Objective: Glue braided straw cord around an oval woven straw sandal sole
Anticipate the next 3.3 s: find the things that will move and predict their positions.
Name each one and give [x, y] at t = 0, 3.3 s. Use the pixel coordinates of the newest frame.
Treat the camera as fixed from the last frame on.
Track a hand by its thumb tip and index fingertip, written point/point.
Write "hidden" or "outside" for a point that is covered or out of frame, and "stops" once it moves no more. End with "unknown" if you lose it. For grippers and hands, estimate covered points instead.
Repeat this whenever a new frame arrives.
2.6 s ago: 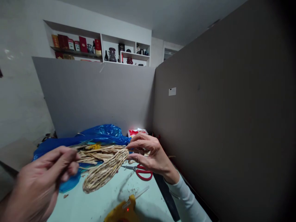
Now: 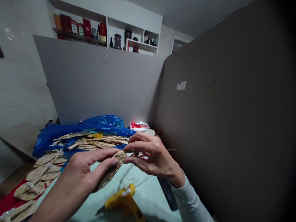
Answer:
oval woven straw sole with braided cord: [109, 172] [104, 178]
left hand: [120, 158]/[122, 155] [113, 158]/[113, 154]
right hand: [122, 163]/[122, 154] [125, 147]/[119, 155]

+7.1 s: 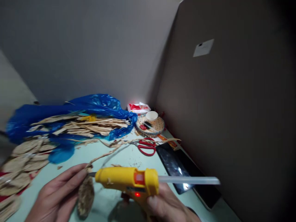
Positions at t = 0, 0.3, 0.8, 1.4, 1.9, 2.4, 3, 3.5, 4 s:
yellow hot glue gun: [134, 182] [130, 182] [136, 175] [131, 174] [136, 174] [133, 175] [131, 176] stops
left hand: [89, 174]/[85, 164] [93, 174]/[90, 165] [92, 174]/[92, 167] [95, 173]/[93, 168] [96, 174]/[92, 168] [94, 174]/[92, 166] [93, 175]/[90, 168] [91, 173]/[90, 167] [90, 171]/[90, 166]
right hand: [143, 197]/[121, 202] [142, 193]/[121, 213] [138, 184]/[129, 208] [145, 183]/[130, 201] [148, 188]/[135, 204] [145, 187]/[132, 203] [142, 185]/[133, 205] [142, 187]/[132, 203] [143, 187]/[130, 200]

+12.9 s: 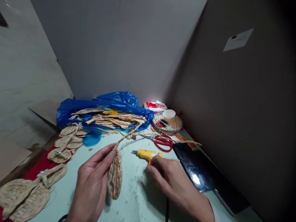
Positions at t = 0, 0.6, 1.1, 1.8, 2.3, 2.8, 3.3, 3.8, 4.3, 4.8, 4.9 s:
oval woven straw sole with braided cord: [115, 173] [130, 178] [133, 179] [138, 177] [142, 177] [143, 177] [141, 176] [141, 173] [156, 190] [154, 190] [154, 189]
left hand: [117, 150]/[115, 143] [122, 154]/[121, 148] [112, 166]/[123, 152] [125, 156]/[123, 149] [131, 160]/[132, 152] [130, 160]/[130, 155] [130, 159]/[128, 157] [131, 159]/[128, 155] [138, 167]/[135, 161] [137, 168]/[136, 164] [138, 168]/[139, 165]
right hand: [149, 167]/[153, 176] [132, 205]/[128, 176] [137, 202]/[124, 183] [149, 202]/[143, 196] [152, 201]/[147, 198] [150, 194]/[143, 192] [148, 196]/[145, 198] [152, 190]/[145, 190] [161, 164]/[152, 160] [157, 173]/[147, 170] [157, 175]/[147, 172]

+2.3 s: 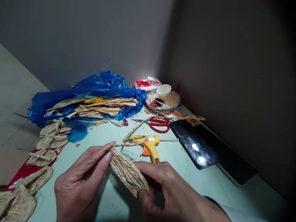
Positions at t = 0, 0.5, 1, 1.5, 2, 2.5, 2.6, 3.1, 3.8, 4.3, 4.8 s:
oval woven straw sole with braided cord: [129, 173] [131, 171] [130, 169] [131, 165] [144, 189] [142, 190] [141, 189] [133, 174] [135, 161] [136, 157] [132, 165]
left hand: [113, 154]/[114, 145] [114, 153]/[114, 147] [114, 152]/[112, 150] [117, 151]/[114, 147] [119, 164]/[118, 155] [120, 164]/[117, 160] [121, 164]/[121, 161] [118, 159]/[121, 154] [121, 154]/[121, 150] [100, 144]/[100, 153] [109, 146]/[111, 159]
right hand: [143, 198]/[136, 196] [140, 190]/[132, 190] [141, 190]/[136, 195] [145, 182]/[136, 184] [149, 156]/[136, 152] [145, 168]/[131, 166] [145, 170]/[132, 168] [130, 194]/[128, 161] [136, 171]/[131, 155] [141, 168]/[134, 151] [139, 178]/[132, 158]

